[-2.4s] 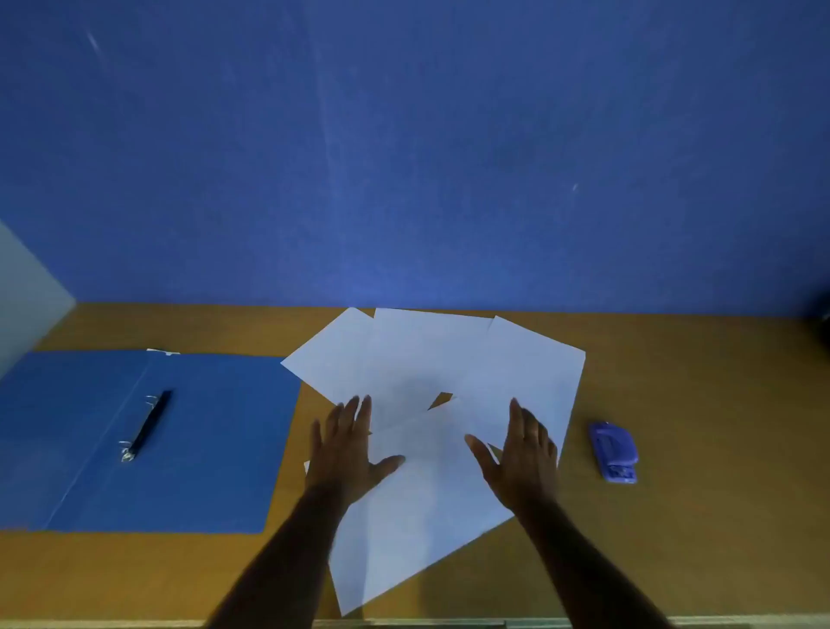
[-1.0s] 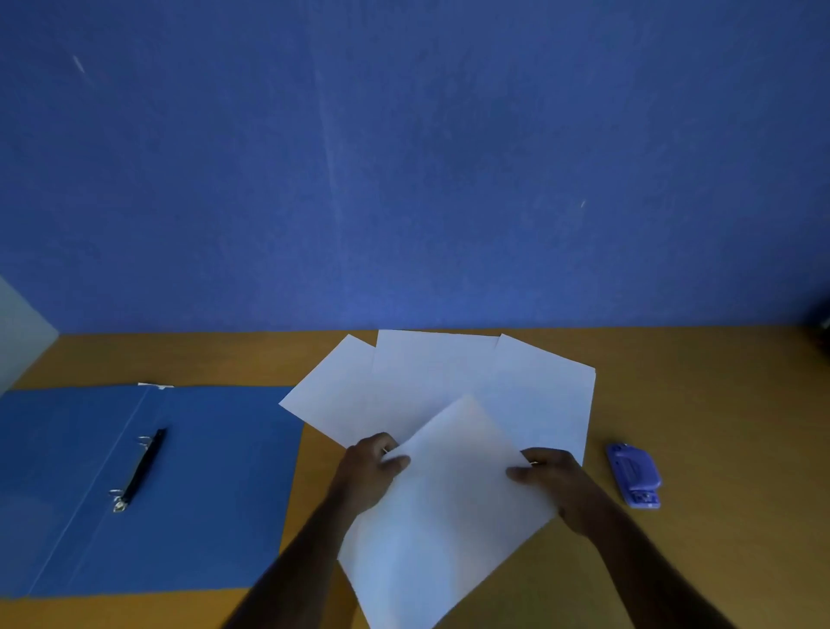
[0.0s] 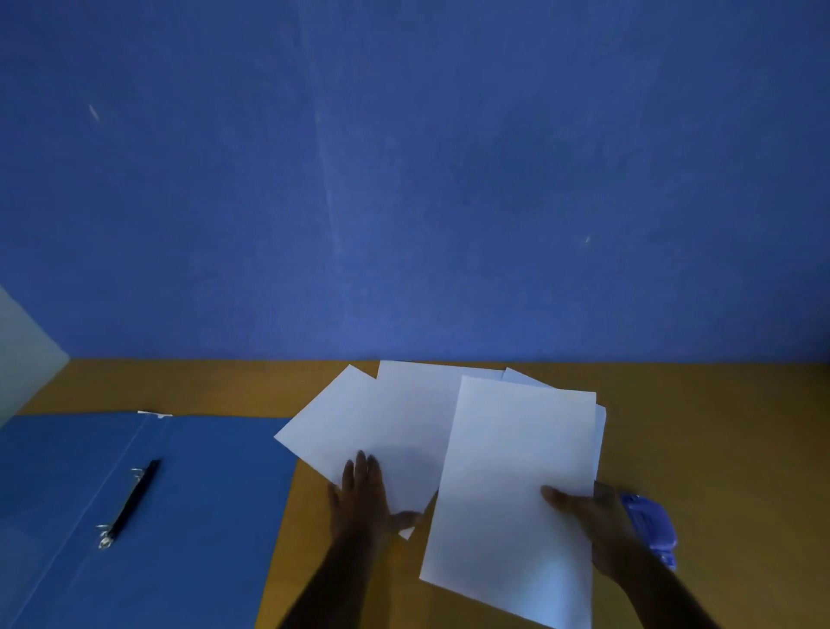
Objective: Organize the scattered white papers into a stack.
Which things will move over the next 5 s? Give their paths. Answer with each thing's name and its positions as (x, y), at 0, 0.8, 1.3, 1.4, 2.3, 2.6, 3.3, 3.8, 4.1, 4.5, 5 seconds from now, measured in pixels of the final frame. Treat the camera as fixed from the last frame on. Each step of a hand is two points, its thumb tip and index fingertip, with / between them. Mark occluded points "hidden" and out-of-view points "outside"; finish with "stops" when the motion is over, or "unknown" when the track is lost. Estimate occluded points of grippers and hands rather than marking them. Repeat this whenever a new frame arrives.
white paper sheet (base of the stack): (516, 493) (518, 470) (513, 440) (510, 439) (424, 457) (392, 448) (383, 458) (391, 458) (388, 514) (363, 507) (426, 443)
white paper sheet: (348, 434) (359, 443) (377, 442) (391, 449) hidden hidden hidden hidden hidden hidden hidden
white paper sheet: (598, 425) (598, 425) (598, 425) (598, 425) (598, 425) (531, 416) (530, 432) (438, 358) (417, 366) (420, 397) hidden
left hand: (423, 511)/(369, 450) (362, 443)/(356, 442) (321, 377)/(328, 366) (336, 383)/(342, 375) (387, 422)/(379, 403) (358, 416)/(345, 398) (348, 429)/(335, 412) (364, 430)/(355, 421) (388, 433)/(378, 426) (383, 433)/(383, 421) (377, 423)/(380, 413)
right hand: (544, 494)/(545, 482) (545, 469)/(550, 459) (530, 442)/(535, 434) (514, 440)/(513, 432) (472, 417)/(464, 431) (468, 472)/(522, 444) (511, 476)/(528, 460) (453, 449)/(451, 429) (421, 486)/(420, 447) (480, 396)/(494, 397) (472, 435)/(472, 435)

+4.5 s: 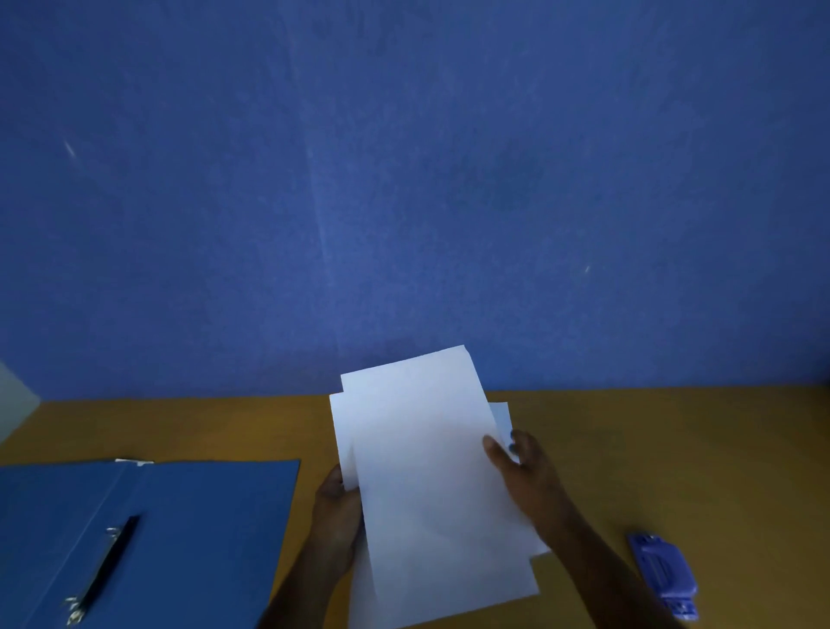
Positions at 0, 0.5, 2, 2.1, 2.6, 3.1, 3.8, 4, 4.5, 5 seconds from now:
white paper sheet (base of the stack): (363, 571) (429, 493) (378, 492) (378, 494) (387, 499) (412, 562) (432, 500) (435, 493) (460, 488) (461, 494)
white paper sheet: (501, 419) (501, 419) (465, 433) (462, 436) (492, 423) (420, 431) hidden hidden hidden hidden
left hand: (383, 481)/(382, 468) (376, 470)/(378, 457) (331, 490)/(333, 473) (335, 487)/(332, 472) (339, 494)/(341, 477) (357, 507)/(365, 496) (378, 497)/(386, 487) (367, 448)/(371, 452) (417, 479)/(395, 443) (407, 465)/(383, 430)
right hand: (485, 439)/(499, 437) (477, 479)/(477, 480) (488, 491)/(513, 473) (491, 495)/(512, 475) (526, 445)/(529, 432) (502, 511)/(460, 513) (486, 472)/(476, 469) (481, 476)/(474, 460) (498, 474)/(522, 438) (510, 473)/(521, 443)

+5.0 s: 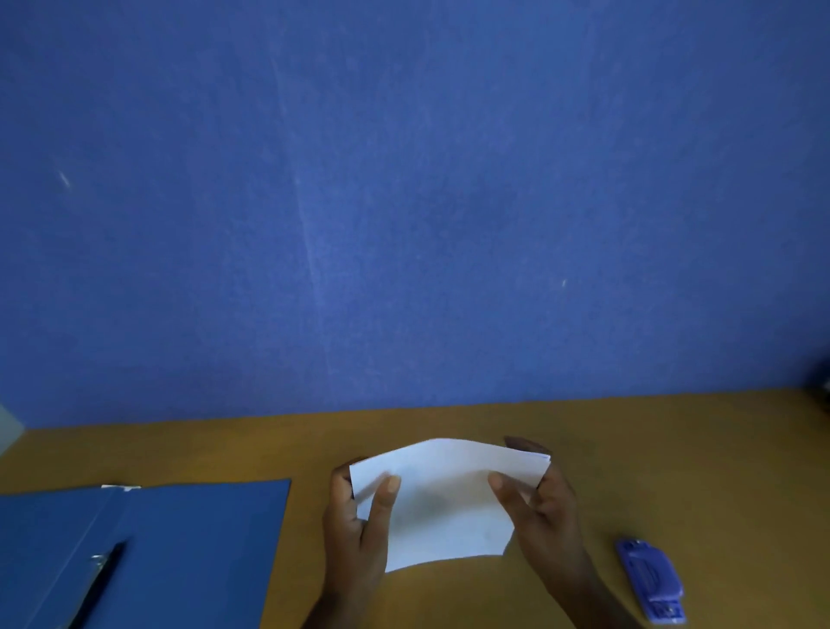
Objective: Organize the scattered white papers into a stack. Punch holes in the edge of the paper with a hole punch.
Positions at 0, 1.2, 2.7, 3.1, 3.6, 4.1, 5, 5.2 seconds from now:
white paper sheet (base of the stack): (447, 502) (451, 507) (572, 590) (584, 596) (594, 603) stops
left hand: (394, 475)/(371, 442) (397, 504)/(390, 482) (524, 569)/(505, 546) (533, 566)/(511, 545) (540, 569)/(517, 548) (546, 573)/(521, 551) stops
right hand: (495, 481)/(505, 451) (493, 516)/(505, 479) (669, 571)/(668, 580) (667, 568)/(669, 577) (665, 570)/(670, 579) (665, 573)/(670, 577) (663, 576)/(668, 575) (654, 547)/(669, 569)

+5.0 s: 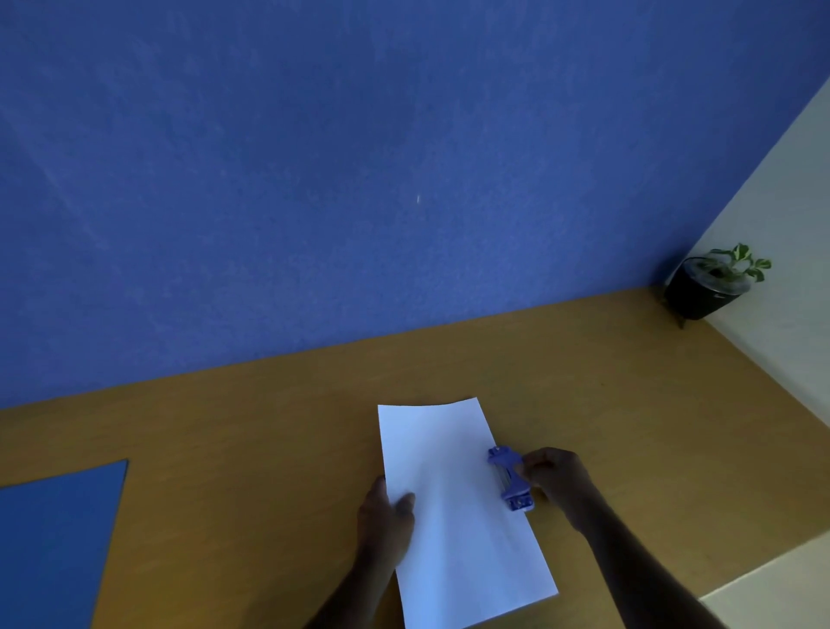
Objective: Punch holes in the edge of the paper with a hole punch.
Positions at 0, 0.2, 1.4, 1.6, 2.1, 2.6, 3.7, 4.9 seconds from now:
white paper sheet (base of the stack): (458, 511) (459, 510) (456, 502) (456, 503) (455, 506) (410, 496) (405, 429) (436, 517)
left hand: (412, 494)/(391, 478) (412, 497)/(394, 481) (410, 497)/(391, 483) (411, 498)/(395, 483) (411, 498)/(395, 483) (365, 488)/(351, 474) (371, 436)/(386, 417) (391, 507)/(383, 501)
right hand: (516, 474)/(521, 472) (508, 452)/(521, 467) (523, 433)/(535, 440) (518, 428)/(533, 440) (493, 449)/(504, 451) (479, 441)/(498, 429) (380, 503)/(382, 463) (484, 509)/(486, 489)

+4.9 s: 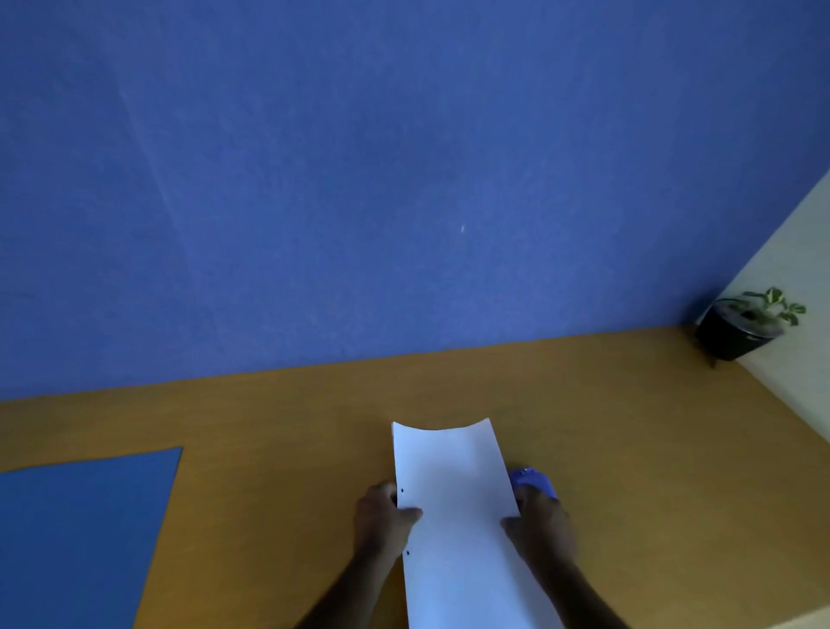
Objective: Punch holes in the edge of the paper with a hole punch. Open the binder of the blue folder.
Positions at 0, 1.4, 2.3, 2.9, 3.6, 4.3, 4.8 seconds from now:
white paper sheet (base of the stack): (463, 529) (442, 509) stops
blue ring binder folder: (75, 545) (75, 545) outside outside (158, 584) (269, 561) (272, 562)
left hand: (422, 514)/(414, 507) (208, 508)/(198, 502) outside outside (160, 617)/(169, 520) (292, 598)/(286, 503) (297, 597)/(290, 495)
right hand: (511, 526)/(513, 507) (284, 527)/(302, 511) (102, 563)/(121, 567) (124, 563)/(122, 559) (333, 518)/(328, 517) (439, 527)/(443, 530) (415, 536)/(430, 508)

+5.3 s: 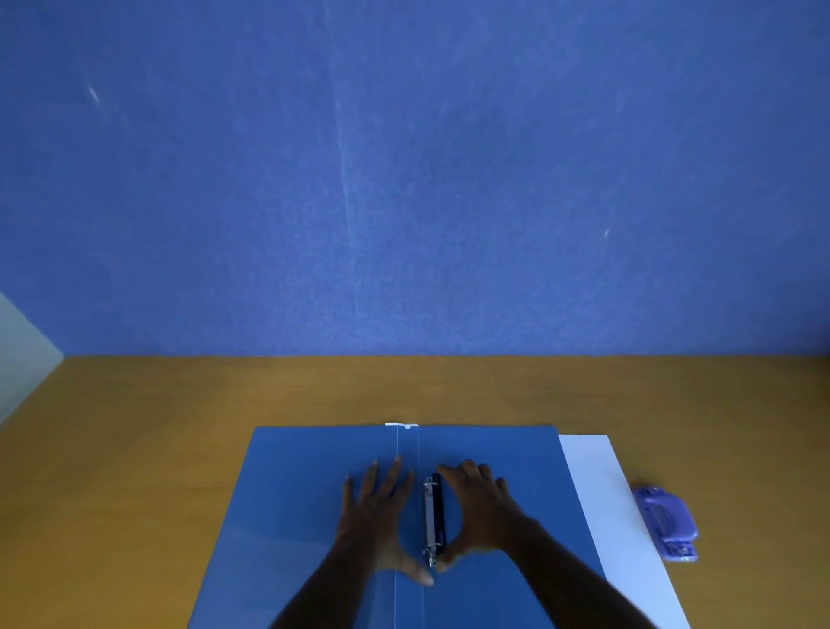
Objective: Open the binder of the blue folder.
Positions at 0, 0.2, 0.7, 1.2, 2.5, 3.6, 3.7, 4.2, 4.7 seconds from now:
left hand: (428, 584)/(408, 465) (428, 584)/(408, 466) (427, 584)/(407, 467) (426, 584)/(408, 466) (427, 584)/(407, 467) (433, 551)/(427, 475) (432, 551)/(427, 476) (429, 549)/(424, 473) (436, 568)/(423, 471)
right hand: (440, 568)/(441, 463) (432, 560)/(439, 464) (434, 561)/(437, 467) (435, 562)/(437, 468) (434, 547)/(439, 488) (433, 553)/(432, 475) (432, 552)/(431, 473) (444, 552)/(437, 483) (450, 554)/(456, 470)

